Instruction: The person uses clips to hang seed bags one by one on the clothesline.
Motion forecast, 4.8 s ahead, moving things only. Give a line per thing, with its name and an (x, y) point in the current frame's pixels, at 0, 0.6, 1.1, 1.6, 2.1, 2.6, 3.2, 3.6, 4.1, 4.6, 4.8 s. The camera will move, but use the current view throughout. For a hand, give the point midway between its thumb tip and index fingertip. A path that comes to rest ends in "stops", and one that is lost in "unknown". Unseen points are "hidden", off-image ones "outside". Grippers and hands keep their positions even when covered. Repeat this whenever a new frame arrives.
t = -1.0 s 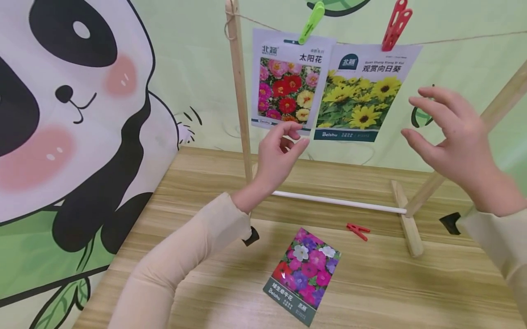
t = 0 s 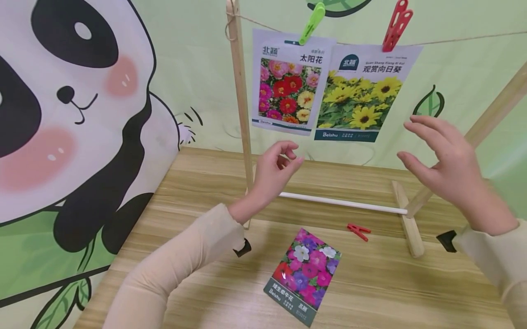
left hand: (295, 154) (294, 163) (294, 170) (293, 175) (294, 181) (295, 189) (295, 196) (295, 202) (295, 209) (294, 215) (294, 217)
right hand: (388, 141) (390, 151) (384, 160) (374, 168) (370, 174) (368, 181) (367, 186) (367, 190) (365, 194) (362, 200) (361, 202)

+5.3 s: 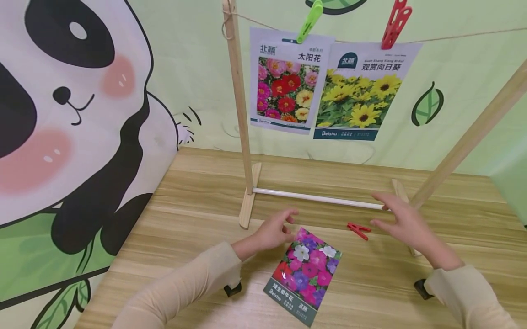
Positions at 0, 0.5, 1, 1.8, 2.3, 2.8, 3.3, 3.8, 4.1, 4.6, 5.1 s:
left hand: (293, 220) (293, 225) (293, 226) (294, 227) (296, 228) (296, 227) (297, 227) (297, 227) stops
right hand: (360, 205) (357, 210) (356, 215) (352, 222) (350, 226) stops

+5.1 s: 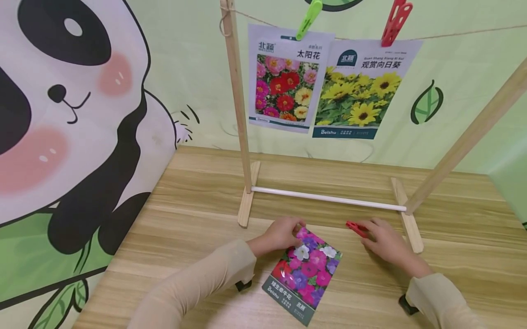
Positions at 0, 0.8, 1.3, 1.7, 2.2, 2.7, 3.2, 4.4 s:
red plastic clip: (357, 228) (358, 228) (357, 227) (357, 226) (358, 224) (359, 222) (361, 220) (367, 210)
right hand: (348, 225) (349, 225) (350, 225) (352, 224) (353, 221) (355, 219) (355, 216) (359, 207)

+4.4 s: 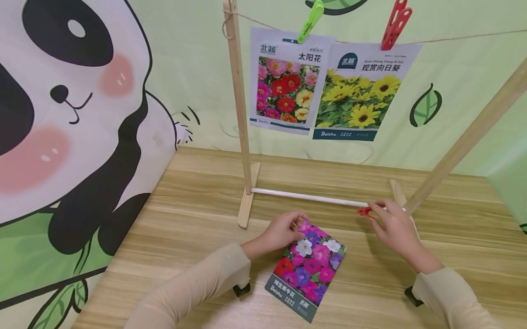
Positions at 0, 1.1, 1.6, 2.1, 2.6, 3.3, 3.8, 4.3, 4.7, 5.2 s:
pink and purple petunia seed bag: (306, 270) (307, 268) (309, 265) (312, 260) (314, 255) (315, 244) (316, 237) (318, 229) (321, 224) (325, 217)
red plastic clip: (366, 211) (370, 209) (370, 206) (371, 201) (371, 198) (373, 192) (375, 188) (377, 184) (379, 178) (383, 172)
left hand: (300, 223) (301, 221) (302, 219) (304, 214) (305, 210) (304, 202) (305, 197) (305, 192) (305, 186) (308, 180)
right hand: (358, 208) (357, 205) (357, 202) (358, 198) (359, 196) (360, 190) (362, 186) (364, 182) (367, 177) (371, 172)

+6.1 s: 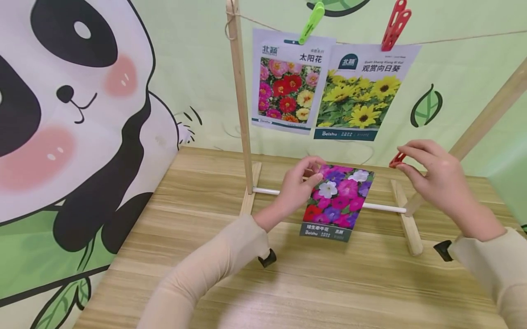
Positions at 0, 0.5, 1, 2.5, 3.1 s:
pink and purple petunia seed bag: (338, 203) (342, 196) (349, 189) (366, 170) (373, 162)
red plastic clip: (399, 159) (406, 152) (410, 147) (432, 120) (440, 109)
left hand: (316, 169) (319, 164) (324, 155) (340, 136) (347, 129)
right hand: (384, 159) (391, 151) (396, 145) (418, 121) (429, 106)

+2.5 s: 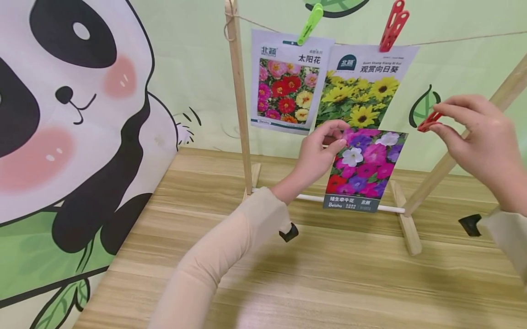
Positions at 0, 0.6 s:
red plastic clip: (430, 121) (438, 109)
right hand: (417, 122) (427, 107)

